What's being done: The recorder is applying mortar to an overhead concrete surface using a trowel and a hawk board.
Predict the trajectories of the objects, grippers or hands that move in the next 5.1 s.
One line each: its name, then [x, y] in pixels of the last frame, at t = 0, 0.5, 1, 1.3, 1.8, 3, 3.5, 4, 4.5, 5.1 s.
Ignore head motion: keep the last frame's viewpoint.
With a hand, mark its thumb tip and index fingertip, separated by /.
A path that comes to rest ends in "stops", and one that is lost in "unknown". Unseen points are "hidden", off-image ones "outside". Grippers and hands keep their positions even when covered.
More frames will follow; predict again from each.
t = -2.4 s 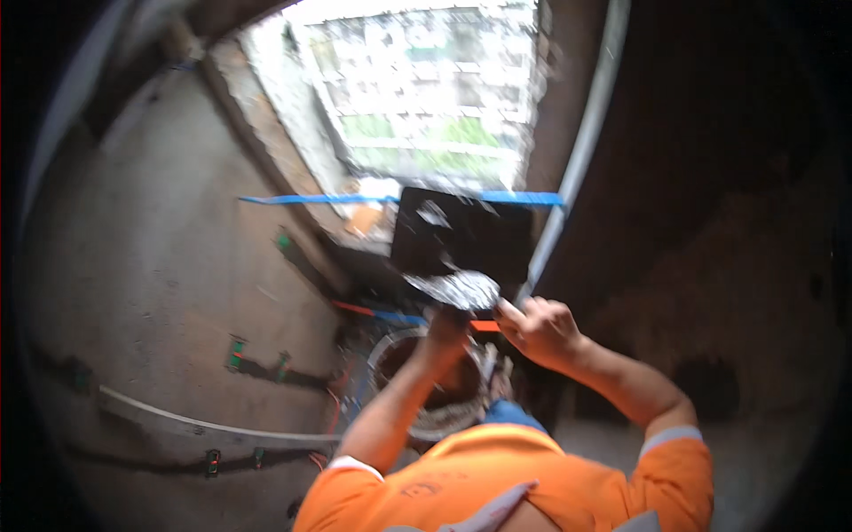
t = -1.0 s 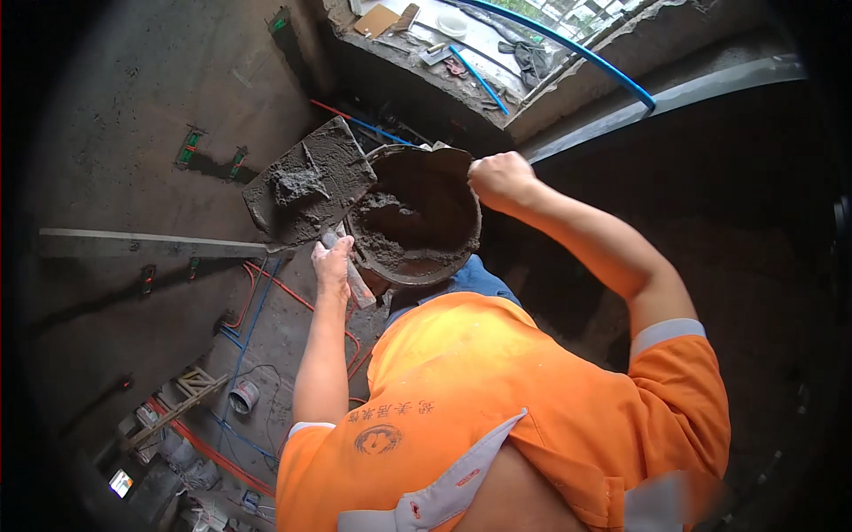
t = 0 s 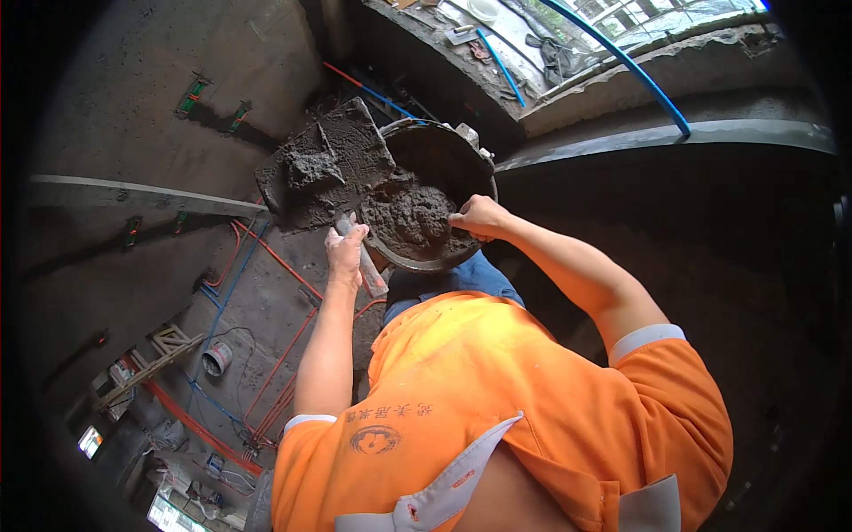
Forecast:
black hawk board with wooden handle: [326, 166] [284, 173] [413, 156] [462, 133] [555, 138] [616, 168] [537, 68] [615, 118] [582, 96] [553, 77]
pointed steel trowel: [423, 217] [427, 206] [444, 164] [568, 147] [608, 199] [776, 366] hidden hidden hidden hidden
left hand: [363, 226]/[353, 217] [339, 233]/[330, 239] [419, 235]/[409, 228] [462, 217]/[452, 220] [514, 237]/[504, 241] [525, 223]/[517, 212] [464, 162]/[451, 156] [514, 188]/[501, 180] [495, 178]/[482, 174] [469, 157]/[454, 155]
right hand: [453, 221]/[470, 231] [460, 216]/[461, 223] [477, 217]/[484, 197] [565, 220]/[576, 201] [609, 283]/[565, 290] [731, 373]/[739, 378] unknown

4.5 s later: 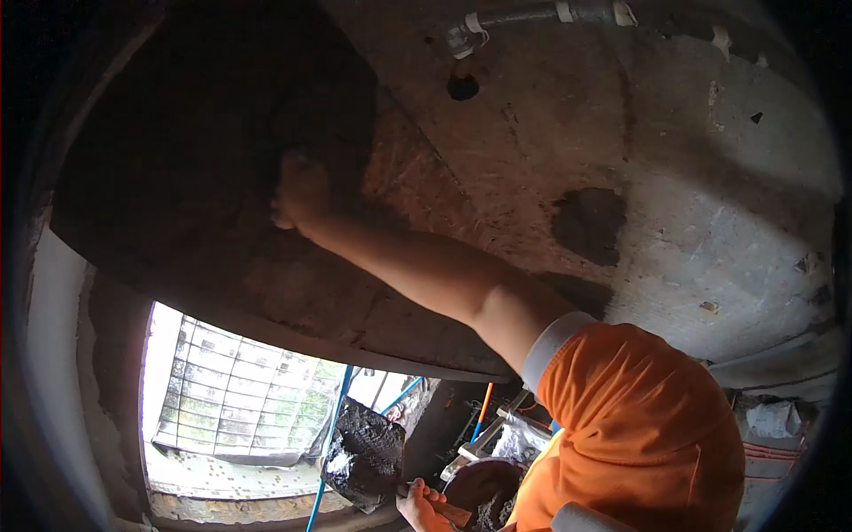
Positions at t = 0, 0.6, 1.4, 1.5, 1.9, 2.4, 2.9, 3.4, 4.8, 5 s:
black hawk board with wooden handle: [363, 454] [364, 460] [393, 424] [396, 418] [378, 414] [376, 408] [368, 443] [369, 452] [376, 425] [374, 435]
pointed steel trowel: [296, 126] [340, 78] [368, 415] [377, 432] [410, 398] [379, 364] [357, 161] [350, 182] [287, 184] [289, 243]
left hand: [418, 478]/[417, 484] [417, 484]/[415, 493] [447, 450]/[445, 457] [449, 450]/[444, 456] [438, 445]/[434, 449] [440, 441]/[435, 446] [421, 475]/[419, 483] [420, 486]/[420, 492] [426, 468]/[421, 473] [429, 470]/[426, 476]
right hand: [291, 155]/[285, 181] [307, 79]/[290, 90] [412, 410]/[429, 432] [418, 419]/[432, 440] [452, 408]/[456, 434] [426, 384]/[430, 404] [347, 195]/[351, 205] [338, 221]/[341, 239] [282, 226]/[291, 244] [292, 286]/[306, 303]

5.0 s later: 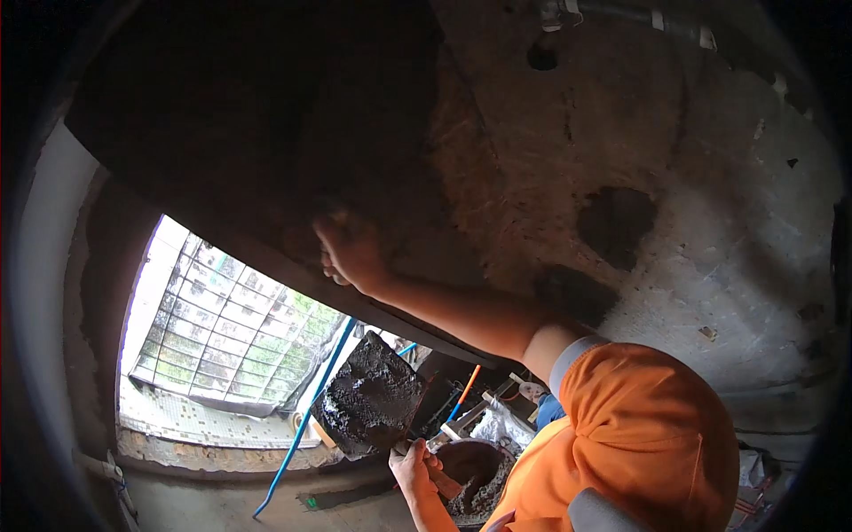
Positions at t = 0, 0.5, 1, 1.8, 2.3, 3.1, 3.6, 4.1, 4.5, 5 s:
black hawk board with wooden handle: [369, 395] [374, 408] [376, 412] [379, 410] [385, 403] [353, 394] [394, 367] [356, 406] [345, 420] [351, 425]
pointed steel trowel: [326, 173] [293, 147] [341, 390] [351, 411] [363, 407] [400, 376] [408, 338] [455, 83] [440, 68] [465, 90]
left hand: [420, 441]/[415, 447] [425, 452]/[421, 456] [430, 445]/[427, 449] [431, 429]/[429, 431] [443, 429]/[438, 429] [417, 426]/[415, 434] [445, 411]/[443, 422] [404, 450]/[402, 458] [397, 455]/[400, 464] [405, 459]/[405, 469]
right hand: [320, 219]/[331, 240] [264, 196]/[270, 220] [379, 407]/[395, 411] [406, 405]/[391, 392] [405, 397]/[395, 382] [436, 396]/[439, 419] [445, 362]/[447, 378] [459, 128]/[461, 131] [402, 90]/[409, 91] [479, 128]/[485, 130]

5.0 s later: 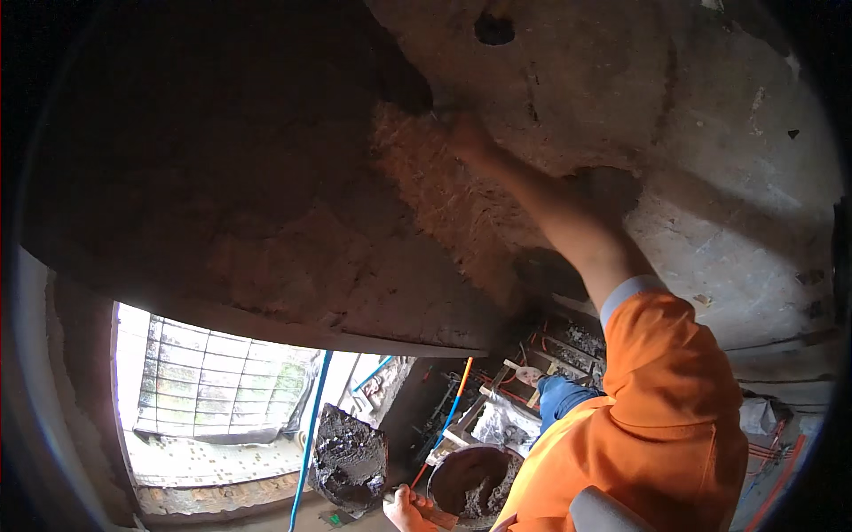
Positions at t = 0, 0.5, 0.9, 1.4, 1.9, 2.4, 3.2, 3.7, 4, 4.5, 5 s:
black hawk board with wooden handle: [350, 459] [346, 455] [369, 427] [406, 387] [380, 334] [431, 372] [377, 425] [375, 419] [373, 427] [373, 427] [385, 418]
pointed steel trowel: [406, 82] [372, 89] [315, 49] [406, 396] [402, 349] [415, 235] [357, 187] [347, 197] [349, 204] [253, 268] [368, 407]
left hand: [411, 483]/[414, 492] [398, 471]/[399, 482] [423, 468]/[420, 474] [457, 422]/[454, 430] [445, 386]/[429, 388] [493, 393]/[488, 403] [429, 457]/[427, 463] [428, 455]/[428, 462] [428, 460]/[427, 465] [431, 449]/[427, 452] [433, 450]/[433, 457]
right hand: [427, 123]/[436, 123] [346, 132]/[350, 142] [261, 81]/[265, 95] [446, 406]/[461, 406] [432, 383]/[447, 398] [433, 295]/[441, 317] [367, 232]/[373, 237] [340, 261]/[349, 263] [346, 275]/[358, 282] [235, 321]/[240, 336] [434, 407]/[435, 399]

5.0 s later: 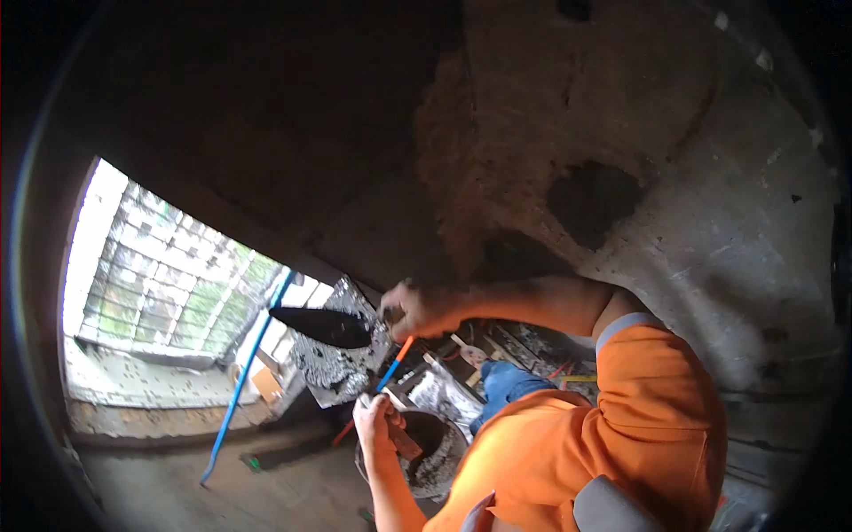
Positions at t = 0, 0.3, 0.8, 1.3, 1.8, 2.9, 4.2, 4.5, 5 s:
black hawk board with wooden handle: [339, 348] [326, 354] [330, 379] [342, 408] [354, 393] [374, 358] [347, 340] [323, 368] [327, 368]
pointed steel trowel: [330, 326] [400, 301] [350, 327] [379, 413] [346, 375] [341, 358] [459, 83] [437, 59] [366, 59]
left hand: [382, 393]/[380, 402] [374, 402]/[372, 411] [387, 419]/[385, 422] [393, 415]/[395, 419] [407, 434]/[400, 432] [428, 396]/[420, 397] [395, 394]/[384, 396] [375, 411]/[366, 415] [377, 410]/[373, 412]
right hand: [402, 339]/[403, 332] [449, 295]/[449, 286] [392, 295]/[383, 295] [419, 390]/[403, 381] [385, 346]/[369, 342] [381, 346]/[379, 334] [458, 115]/[429, 116] [431, 52]/[404, 53] [340, 68]/[326, 100]

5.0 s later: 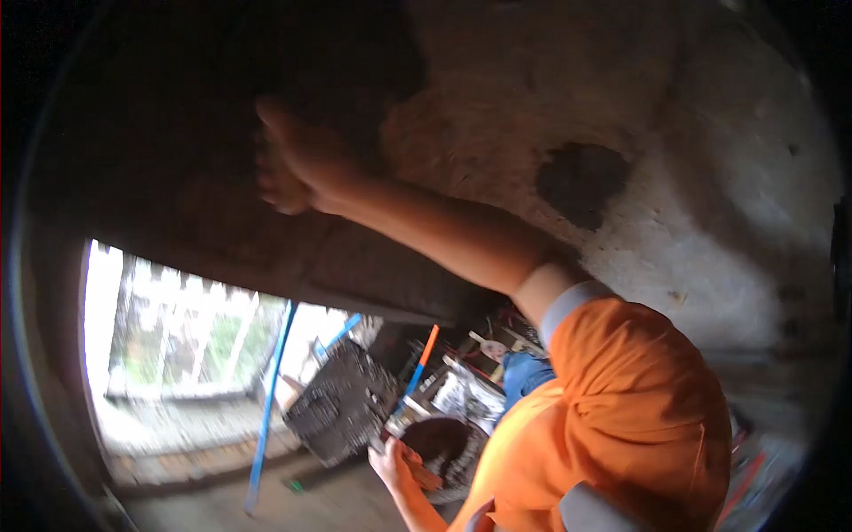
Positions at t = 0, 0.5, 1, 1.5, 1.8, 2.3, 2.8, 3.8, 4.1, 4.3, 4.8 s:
black hawk board with wooden handle: [341, 403] [343, 484] outside [470, 514] [472, 493] [394, 449] [350, 437] [347, 427] [339, 438] [341, 434] [345, 434]
pointed steel trowel: [306, 93] [395, 391] [432, 437] [441, 450] [426, 454] [356, 430] [393, 403] [419, 131] [401, 107] [382, 90] [382, 146]
left hand: [394, 438]/[392, 440] [401, 486]/[404, 488] [484, 521]/[492, 522] [516, 509]/[519, 517] [519, 498]/[521, 506] [449, 453]/[446, 461] [420, 457]/[418, 462] [401, 456]/[400, 462] [393, 467]/[395, 474] stops
right hand: [278, 111]/[272, 151] [420, 372]/[437, 361] [440, 419]/[442, 413] [454, 435]/[467, 423] [444, 438]/[448, 426] [402, 429]/[406, 421] [438, 404]/[445, 430] [403, 194]/[400, 208] [367, 141]/[360, 153] [333, 137]/[331, 149] [360, 202]/[361, 215]

